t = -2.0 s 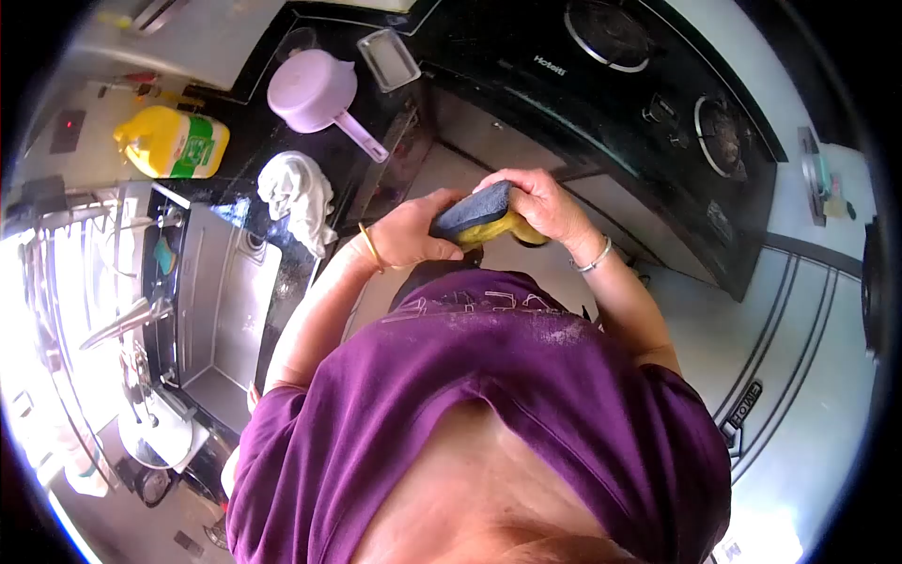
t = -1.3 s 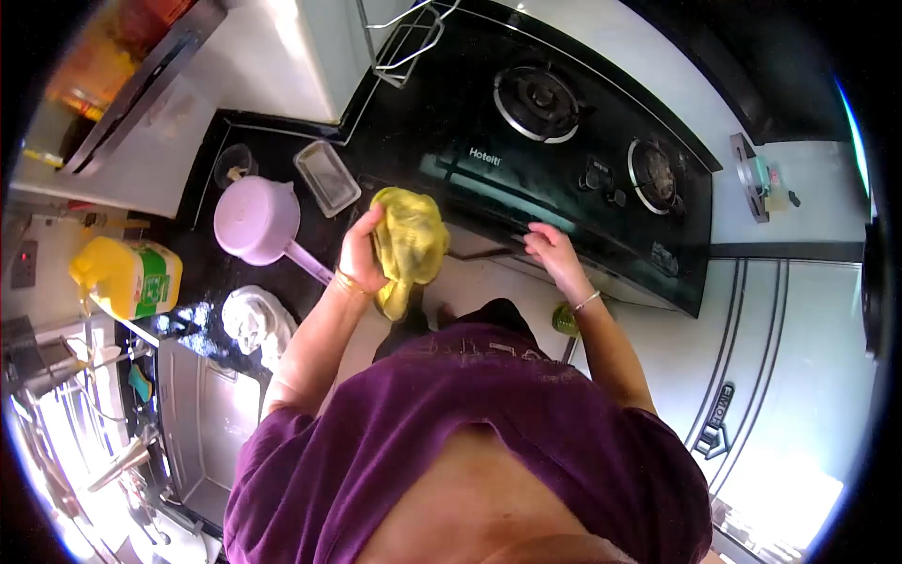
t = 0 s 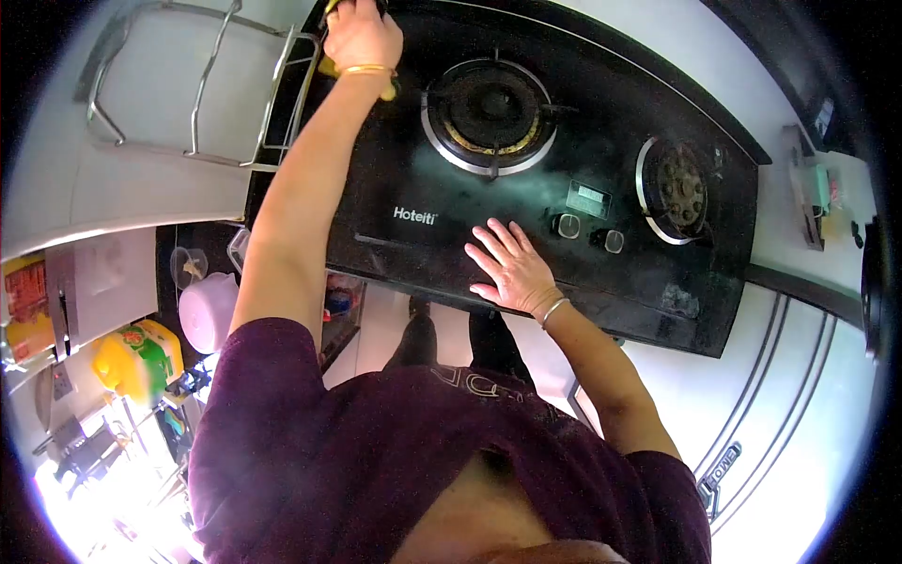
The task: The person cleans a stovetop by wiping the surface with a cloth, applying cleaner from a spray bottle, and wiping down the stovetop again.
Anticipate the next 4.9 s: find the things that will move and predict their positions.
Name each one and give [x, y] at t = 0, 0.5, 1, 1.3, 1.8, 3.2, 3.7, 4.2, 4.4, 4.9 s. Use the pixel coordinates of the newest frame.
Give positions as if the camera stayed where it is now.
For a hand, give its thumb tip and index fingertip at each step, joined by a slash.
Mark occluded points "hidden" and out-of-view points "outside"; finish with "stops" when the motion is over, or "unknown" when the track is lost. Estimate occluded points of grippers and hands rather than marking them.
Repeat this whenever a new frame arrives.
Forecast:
yellow and grey cleaning cloth: [352, 54] [424, 25] [494, 34] [525, 41] [483, 26] [411, 32] [394, 71] [380, 115] [375, 134] [365, 199]
left hand: [382, 13]/[361, 6] outside unknown

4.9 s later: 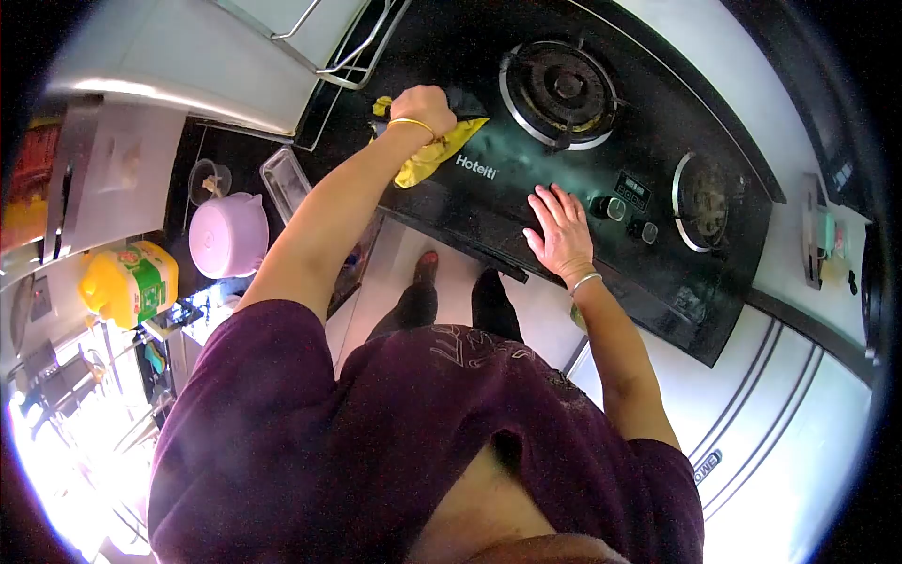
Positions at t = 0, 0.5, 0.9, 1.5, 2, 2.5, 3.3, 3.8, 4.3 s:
yellow and grey cleaning cloth: [430, 141] [420, 182] [437, 240] [318, 325] [259, 402] [234, 449] [337, 327] [507, 298] [478, 190]
left hand: [443, 113]/[434, 111] [424, 165]/[413, 163] [449, 242]/[441, 239] [286, 324]/[299, 303] [235, 416]/[221, 406] [213, 453]/[193, 436] [285, 341]/[292, 321] [408, 277]/[407, 248] [431, 170]/[420, 136]
right hand: [528, 230]/[533, 198] [528, 228]/[531, 194] [528, 227]/[530, 193] [523, 234]/[524, 201] [527, 222]/[527, 194] [528, 223]/[528, 192] [374, 266]/[357, 255] [511, 303]/[510, 262] [467, 214]/[475, 168]

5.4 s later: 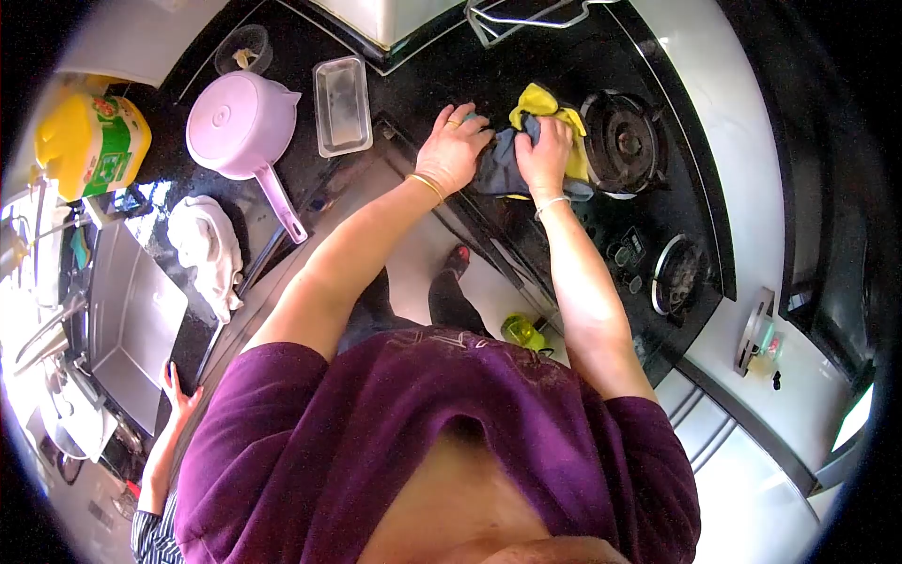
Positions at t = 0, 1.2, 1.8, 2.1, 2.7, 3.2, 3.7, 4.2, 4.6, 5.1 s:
yellow and grey cleaning cloth: [536, 147] [525, 149] [514, 188] [504, 172] [530, 245] [533, 148] [547, 84] [553, 74] [506, 133] [495, 194]
left hand: [476, 147]/[490, 133] [471, 105]/[476, 90] [465, 101]/[467, 90] [477, 118]/[464, 98] [456, 231]/[463, 217] [472, 107]/[475, 81] [465, 96]/[460, 93] [462, 96]/[458, 91] [459, 92]/[456, 88] [472, 104]/[469, 91]
right hand: [524, 131]/[538, 117] [504, 135]/[517, 112] [495, 193]/[489, 166] [475, 163]/[475, 136] [520, 260]/[517, 239] [485, 158]/[503, 133] [537, 71]/[548, 75] [525, 65]/[536, 61] [474, 141]/[487, 122] [472, 209]/[484, 190]

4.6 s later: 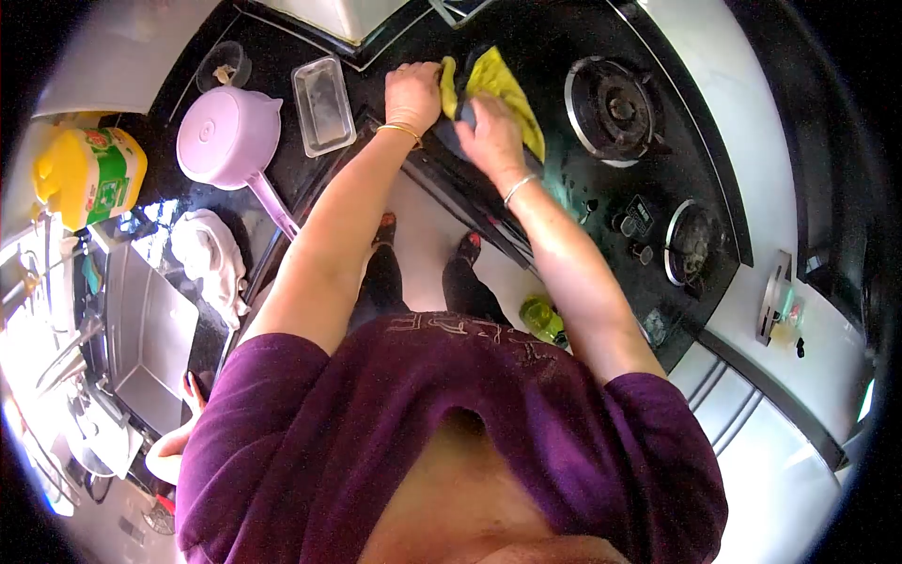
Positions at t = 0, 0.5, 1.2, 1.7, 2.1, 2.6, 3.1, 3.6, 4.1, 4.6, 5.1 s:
yellow and grey cleaning cloth: [490, 110] [485, 173] [567, 57] [664, 15] [606, 16] [561, 20] [487, 57] outside [538, 28] [511, 46] [530, 43]
left hand: [438, 76]/[435, 72] [453, 86]/[448, 74] [475, 120]/[477, 108] [470, 119]/[473, 109] [467, 121]/[476, 103] [471, 126]/[472, 115] [473, 124]/[471, 120] [472, 124]/[470, 119] [469, 124]/[467, 123] [448, 146]/[450, 138] [516, 90]/[532, 66]
right hand: [458, 122]/[469, 101] [463, 190]/[475, 170] [601, 33]/[588, 22] outside/[696, 3] [586, 5]/[596, 7] [528, 38]/[538, 35] [459, 82]/[452, 52] outside [519, 23]/[528, 18] [480, 66]/[486, 38] [658, 102]/[653, 88]

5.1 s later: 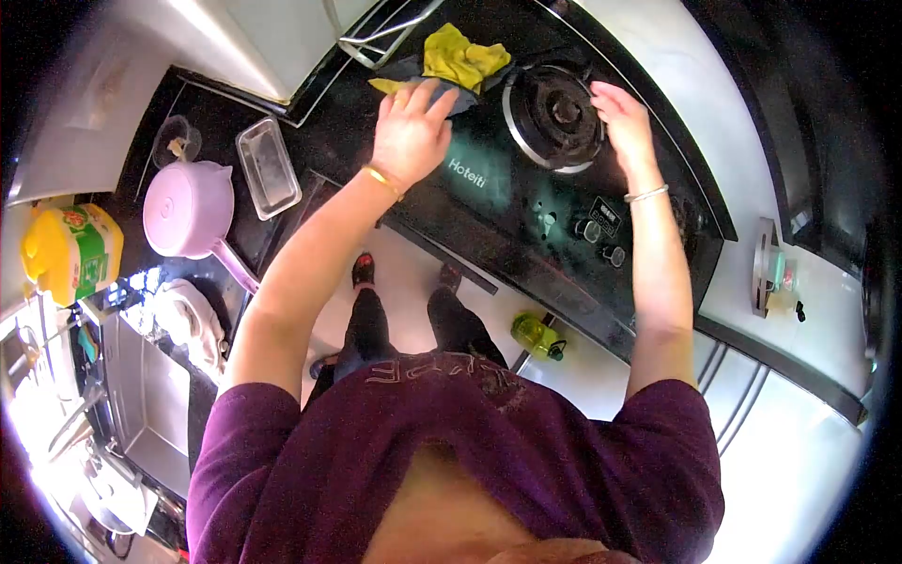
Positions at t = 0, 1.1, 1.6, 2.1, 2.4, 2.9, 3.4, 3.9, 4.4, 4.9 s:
yellow and grey cleaning cloth: [448, 68] [604, 72] [590, 58] [531, 35] [489, 14] [433, 49] [379, 122] [389, 280] [628, 272] [630, 155]
left hand: [444, 120]/[454, 91] [601, 64]/[612, 69] [568, 39]/[564, 36] [549, 20]/[537, 18] [488, 10]/[480, 6] [419, 57]/[414, 36] [366, 146]/[359, 133] [354, 247]/[366, 236] [638, 281]/[629, 233] [517, 66]/[519, 53]
right hand: [597, 97]/[591, 83] [615, 134]/[623, 119] [615, 135]/[623, 120] unknown

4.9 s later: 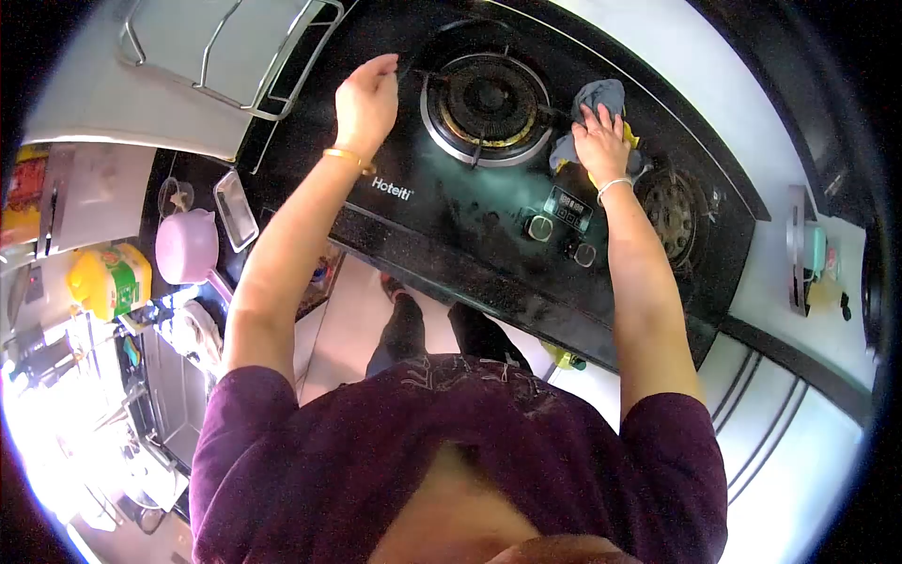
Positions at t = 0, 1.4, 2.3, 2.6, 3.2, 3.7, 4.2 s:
left hand: [390, 74]/[393, 59] [436, 9]/[438, 7] [420, 18]/[417, 16] [412, 39]/[405, 37] [377, 80]/[378, 72] [465, 38]/[470, 15] [444, 23]/[451, 10]

